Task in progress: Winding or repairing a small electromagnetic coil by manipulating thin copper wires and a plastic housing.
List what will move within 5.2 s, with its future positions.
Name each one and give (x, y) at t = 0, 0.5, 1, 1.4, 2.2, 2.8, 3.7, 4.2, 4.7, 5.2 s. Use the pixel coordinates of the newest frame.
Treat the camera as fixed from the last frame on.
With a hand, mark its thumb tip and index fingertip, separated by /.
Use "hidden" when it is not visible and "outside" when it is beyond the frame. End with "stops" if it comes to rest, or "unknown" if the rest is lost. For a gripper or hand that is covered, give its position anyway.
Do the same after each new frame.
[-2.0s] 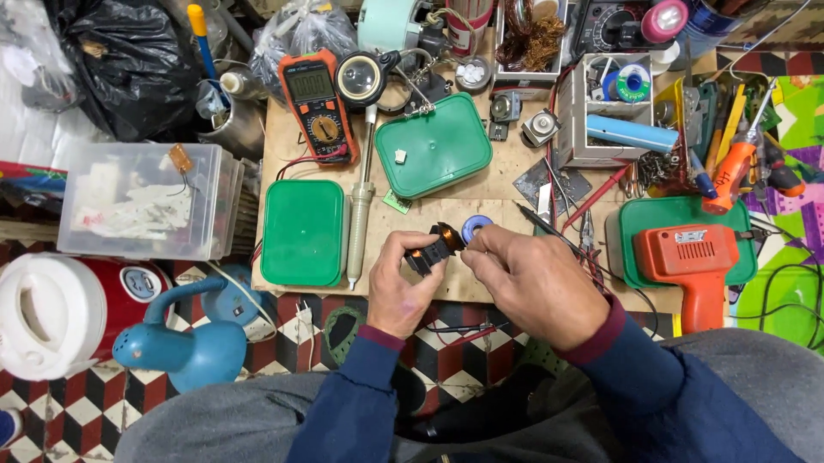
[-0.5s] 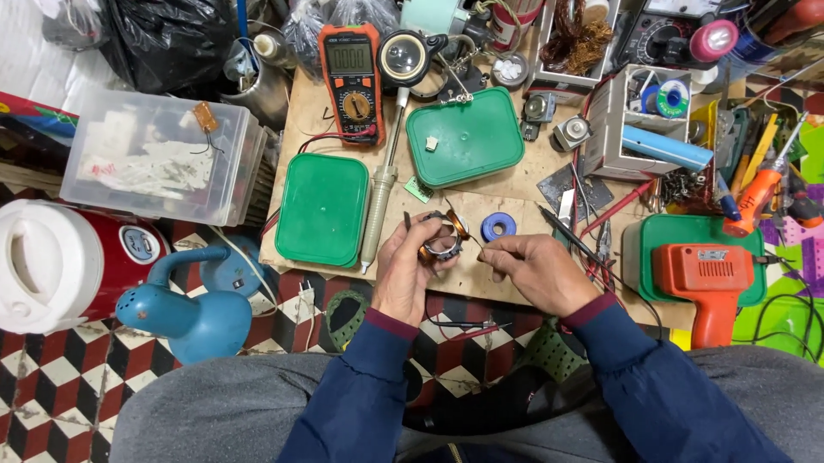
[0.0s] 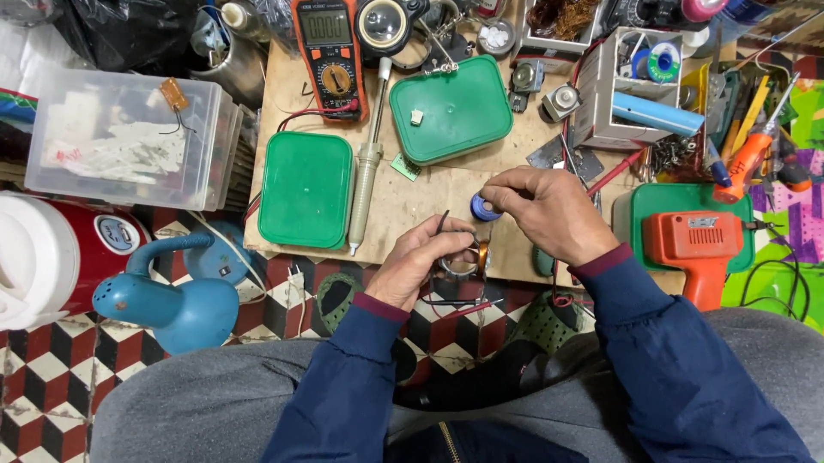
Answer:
black plastic coil housing with copper windings: (461, 255) (446, 242) (429, 227) (443, 239) (446, 246) (427, 225) (469, 260) (452, 234) (442, 218) (419, 212)
left hand: (467, 237)/(473, 227) (444, 222)/(442, 220) (425, 206)/(423, 210) (443, 211)/(444, 214) (451, 225)/(443, 222) (419, 201)/(418, 209) (479, 254)/(473, 238) (462, 243)/(451, 213) (452, 218)/(434, 195) (422, 207)/(408, 192)
right hand: (494, 195)/(481, 196) (489, 226)/(483, 240) (475, 258)/(477, 279) (484, 235)/(476, 251) (488, 223)/(482, 239) (476, 256)/(475, 269) (486, 202)/(479, 210) (498, 230)/(492, 247) (489, 235)/(488, 242) (473, 235)/(468, 242)

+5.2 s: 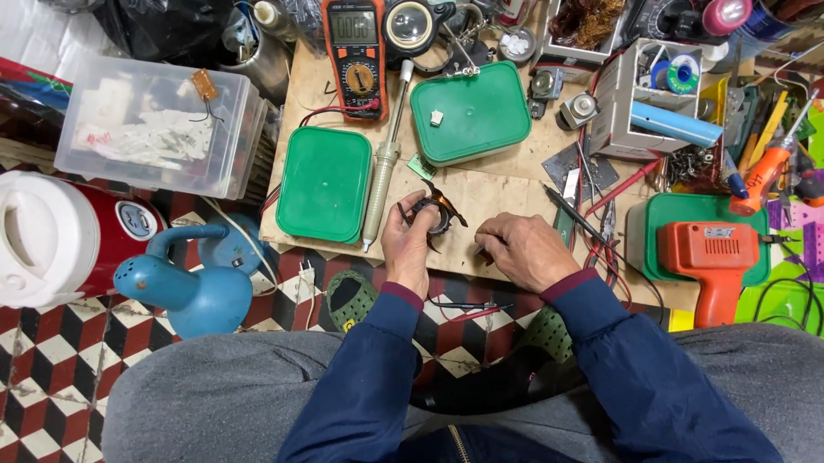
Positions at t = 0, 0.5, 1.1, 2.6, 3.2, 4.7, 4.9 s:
black plastic coil housing with copper windings: (433, 213) (434, 220) (441, 271) (420, 202) (424, 207) (402, 194) (404, 194)
small blue spool of copper wire: (485, 255) (485, 255) (485, 255) (509, 216) (495, 218) stops
left hand: (436, 209)/(423, 194) (431, 207)/(424, 199) (448, 253)/(444, 256) (420, 180)/(438, 172) (421, 187)/(436, 177) (385, 181)/(393, 187) (389, 179)/(396, 184)
right hand: (485, 238)/(480, 245) (485, 242)/(484, 252) (470, 271)/(464, 281) (505, 234)/(513, 190) (468, 179)/(455, 210) (492, 209)/(488, 209) (489, 215)/(487, 216)

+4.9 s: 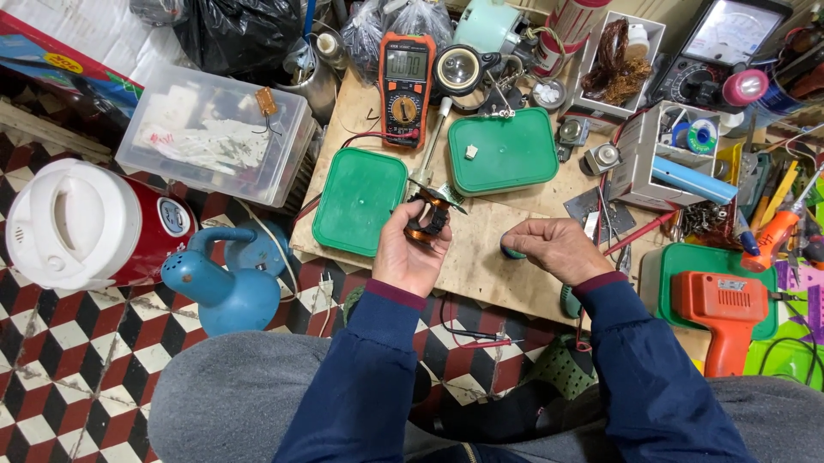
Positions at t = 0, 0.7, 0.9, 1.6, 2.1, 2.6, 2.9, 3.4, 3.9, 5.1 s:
black plastic coil housing with copper windings: (429, 216) (448, 215) (451, 220) (499, 286) (485, 276) (465, 254) (454, 246) (462, 246) (478, 283) (448, 248)
left hand: (417, 200)/(421, 206) (444, 211)/(446, 205) (443, 204)/(450, 199) (509, 297)/(510, 266) (496, 293)/(495, 261) (475, 254)/(467, 236) (456, 235)/(450, 228) (468, 234)/(465, 231) (483, 283)/(486, 264) (450, 237)/(445, 235)
right hand: (508, 243)/(505, 244) (512, 239)/(507, 238) (514, 235)/(510, 235) (526, 203)/(527, 208) (533, 200)/(533, 205) (514, 243)/(513, 256) (505, 276)/(503, 288) (499, 257)/(496, 264) (505, 238)/(511, 253) (483, 282)/(485, 293)

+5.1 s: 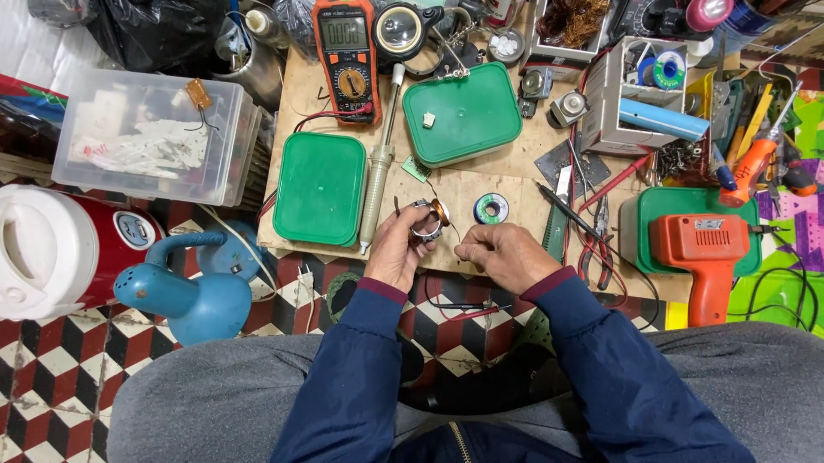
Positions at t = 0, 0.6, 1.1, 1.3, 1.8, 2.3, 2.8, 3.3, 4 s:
black plastic coil housing with copper windings: (426, 221) (424, 221) (457, 247) (455, 248) (452, 243) (450, 238) (437, 227) (435, 215) (455, 224)
left hand: (426, 210)/(421, 208) (424, 208)/(418, 206) (458, 241)/(456, 225) (454, 248)/(457, 228) (452, 246)/(454, 226) (452, 243)/(451, 222) (440, 226)/(435, 209) (440, 221)/(431, 204) (464, 225)/(454, 231)
right hand: (463, 252)/(467, 264) (465, 260)/(467, 270) (471, 209)/(470, 217) (481, 201)/(479, 207) (490, 209)/(487, 214) (490, 207)/(488, 216) (486, 231)/(483, 248) (483, 244)/(489, 263) (494, 246)/(498, 263)

